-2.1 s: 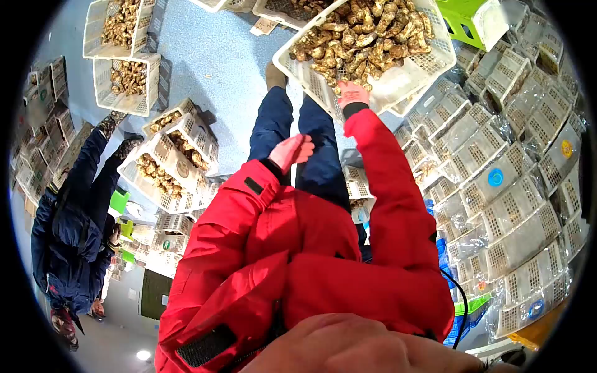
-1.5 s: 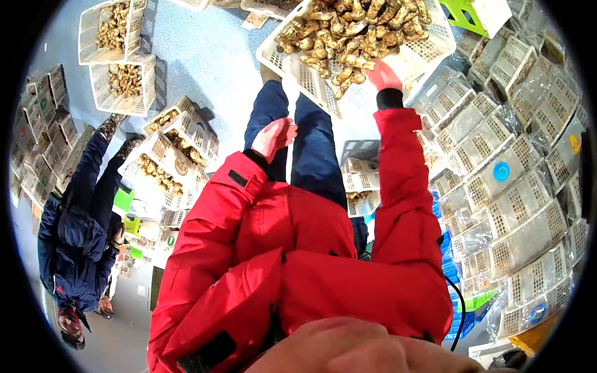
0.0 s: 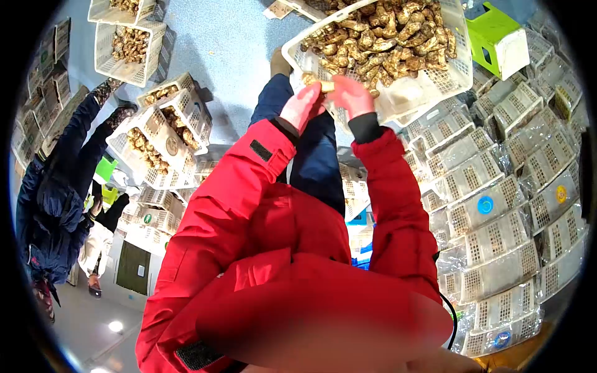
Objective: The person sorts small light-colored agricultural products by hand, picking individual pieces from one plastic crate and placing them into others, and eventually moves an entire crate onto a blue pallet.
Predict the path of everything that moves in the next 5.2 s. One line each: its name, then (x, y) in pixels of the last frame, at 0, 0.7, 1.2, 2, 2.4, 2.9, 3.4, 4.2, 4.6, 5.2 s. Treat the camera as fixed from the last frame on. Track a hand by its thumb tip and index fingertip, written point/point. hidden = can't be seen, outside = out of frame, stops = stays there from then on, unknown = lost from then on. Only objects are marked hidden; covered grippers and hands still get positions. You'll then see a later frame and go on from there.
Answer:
pale-stemmed mushroom: (318, 84) (339, 95) (285, 79) hidden hidden hidden hidden hidden hidden hidden
left hand: (314, 87)/(323, 88) (333, 104)/(337, 99) (283, 75)/(297, 73) (184, 76)/(201, 70) (271, 104)/(284, 105) (275, 107)/(288, 108) (298, 103)/(309, 104) (304, 81)/(317, 80) (306, 80)/(318, 80) (309, 107)/(318, 105)
right hand: (340, 93)/(335, 78) (357, 69)/(353, 58) (355, 66)/(353, 55) (336, 71)/(349, 65) (326, 59)/(335, 50) (355, 40)/(367, 32) (356, 69)/(374, 61) (351, 90)/(350, 80) (389, 75)/(401, 67) (375, 96)/(379, 88)

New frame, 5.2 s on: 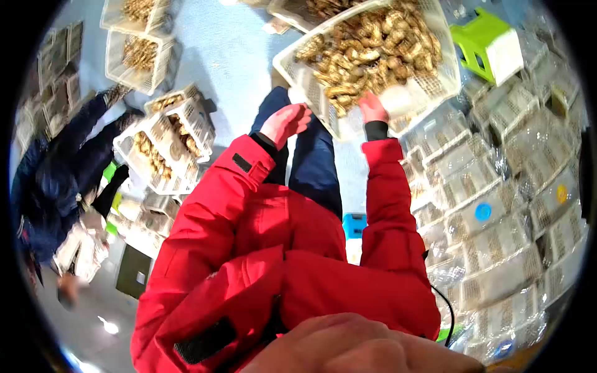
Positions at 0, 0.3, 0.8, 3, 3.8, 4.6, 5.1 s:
left hand: (295, 108)/(305, 108) (252, 155)/(269, 157) (193, 232)/(188, 226) (151, 219)/(138, 210) (153, 209)/(153, 187) (189, 183)/(206, 162) (180, 178)/(196, 164)
right hand: (361, 100)/(366, 94) (357, 108)/(354, 105) (169, 194)/(171, 184) (155, 231)/(154, 216) (163, 239)/(161, 224) (207, 226)/(202, 219) (175, 178)/(185, 160)

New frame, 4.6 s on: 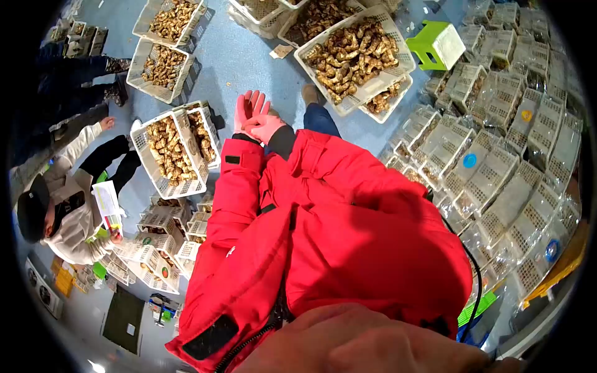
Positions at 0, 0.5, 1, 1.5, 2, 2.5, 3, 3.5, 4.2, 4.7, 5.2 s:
white plastic crate of mushrooms: (160, 70) (160, 70) (160, 70) (160, 70) (160, 70) (160, 70) (160, 70) (142, 105) (86, 164) (68, 165) (53, 165)
left hand: (240, 97)/(251, 92) (222, 110)/(235, 104) (157, 143)/(162, 133) (138, 145)/(136, 143) (121, 160)/(129, 149) (112, 165)/(117, 154) (114, 139)/(120, 130) (104, 150)/(108, 141) (77, 209)/(80, 206) (70, 220)/(73, 218) (55, 215)/(58, 211)
right hand: (251, 129)/(246, 125) (246, 67)/(246, 71) (139, 60)/(145, 62) (95, 88)/(103, 80) (81, 110)/(88, 106) (83, 110)/(90, 104) (111, 103)/(116, 94) (115, 106)/(118, 104) (68, 166)/(70, 165) (57, 167)/(58, 165) (45, 172)/(45, 171)

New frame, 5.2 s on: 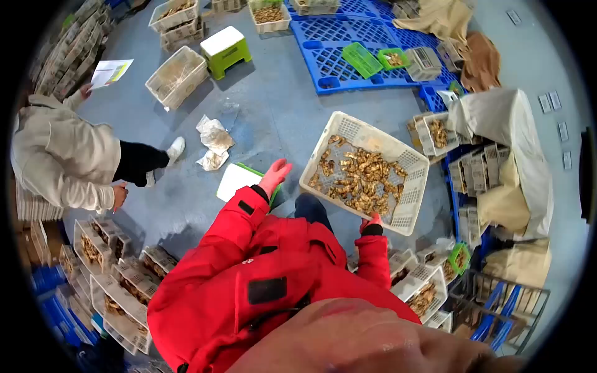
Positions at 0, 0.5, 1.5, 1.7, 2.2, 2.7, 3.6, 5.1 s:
white plastic crate of mushrooms: (365, 173) (346, 100) (327, 75) (329, 81) (315, 84) (305, 129) (291, 116) (288, 76)
green plastic basket: hidden hidden (327, 2) (327, 2) (327, 2) (327, 2) (293, 16) (284, 31)
left hand: (290, 170)/(286, 164) (292, 93)/(283, 100) (311, 110)/(304, 109) (328, 120)/(322, 119) (328, 136)/(324, 136) (343, 151)/(340, 154) (327, 123)/(326, 126) (317, 111)/(312, 115)
right hand: (375, 215)/(372, 219) (378, 120)/(379, 125) (367, 91)/(367, 94) (373, 93)/(372, 95) (373, 81)/(371, 86) (358, 52)/(355, 50) (304, 49)/(299, 47) outside

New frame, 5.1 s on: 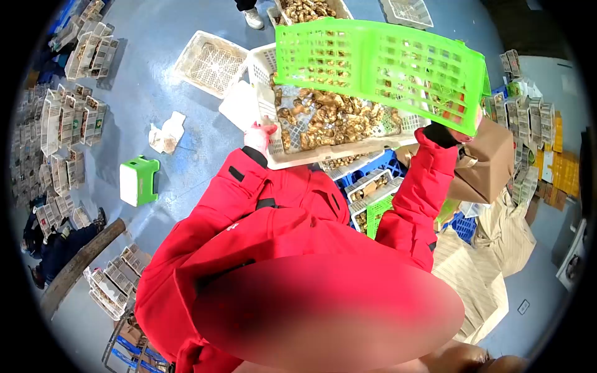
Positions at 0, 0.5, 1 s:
white plastic crate of mushrooms: (331, 114) (315, 95) (286, 100)
green plastic basket: (382, 73) (437, 70) (401, 108)
left hand: (273, 126)/(269, 120) (257, 123)/(253, 117) (244, 140)/(235, 135)
right hand: (472, 107)/(468, 86) (454, 113)/(457, 114) (384, 148)/(388, 147)

